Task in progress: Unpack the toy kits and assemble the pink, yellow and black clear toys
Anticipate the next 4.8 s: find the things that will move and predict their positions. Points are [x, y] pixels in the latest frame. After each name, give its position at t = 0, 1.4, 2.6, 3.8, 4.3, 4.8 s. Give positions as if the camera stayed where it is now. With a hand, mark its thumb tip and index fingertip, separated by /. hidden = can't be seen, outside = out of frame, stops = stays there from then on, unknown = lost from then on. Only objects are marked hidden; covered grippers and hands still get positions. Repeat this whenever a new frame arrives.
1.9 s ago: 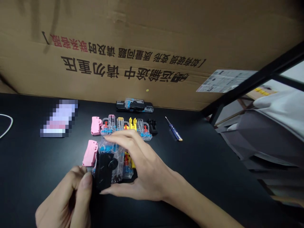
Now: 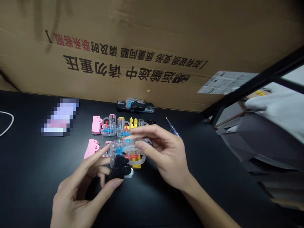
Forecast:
clear toy gun with black grip: [124, 156] [103, 161] [105, 163] [93, 159] stops
left hand: [117, 173]/[106, 144] [105, 168]/[91, 165] [105, 169]/[92, 170] [97, 168]/[75, 167] [96, 165]/[75, 164] [96, 165]/[76, 164]
right hand: [132, 143]/[131, 132] [115, 169]/[117, 160] [116, 164]/[116, 165] [150, 151]/[149, 154] stops

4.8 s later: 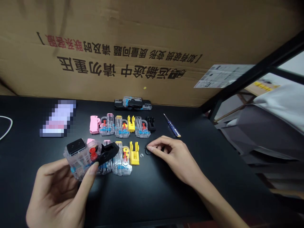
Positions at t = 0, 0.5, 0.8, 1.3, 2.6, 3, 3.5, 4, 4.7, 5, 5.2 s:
clear toy gun with black grip: [88, 158] [103, 163] [107, 165] [110, 167] [110, 166] [105, 161] stops
small black round cap: hidden hidden hidden hidden [142, 153] [148, 159] stops
left hand: [94, 163]/[74, 163] [100, 169]/[92, 157] [102, 172]/[96, 161] [110, 171]/[103, 159] [108, 172]/[104, 161] [104, 168]/[92, 155] stops
right hand: [148, 146]/[148, 149] [145, 139]/[144, 142] [120, 157]/[116, 160] [123, 161]/[119, 165] [150, 153]/[144, 155] [165, 168]/[151, 158] [159, 163]/[150, 160] [154, 157]/[148, 155] stops

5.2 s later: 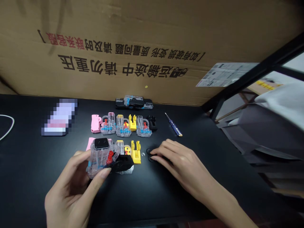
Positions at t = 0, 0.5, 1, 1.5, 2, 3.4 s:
clear toy gun with black grip: [107, 159] [107, 159] [107, 159] [107, 158] [101, 158] [108, 160]
small black round cap: [151, 158] [151, 158] [151, 158] [151, 152] [113, 152] hidden
right hand: [155, 153]/[151, 156] [156, 154]/[151, 156] [155, 154]/[152, 156] [159, 148]/[155, 150] [113, 168]/[115, 159] [120, 168]/[123, 165]

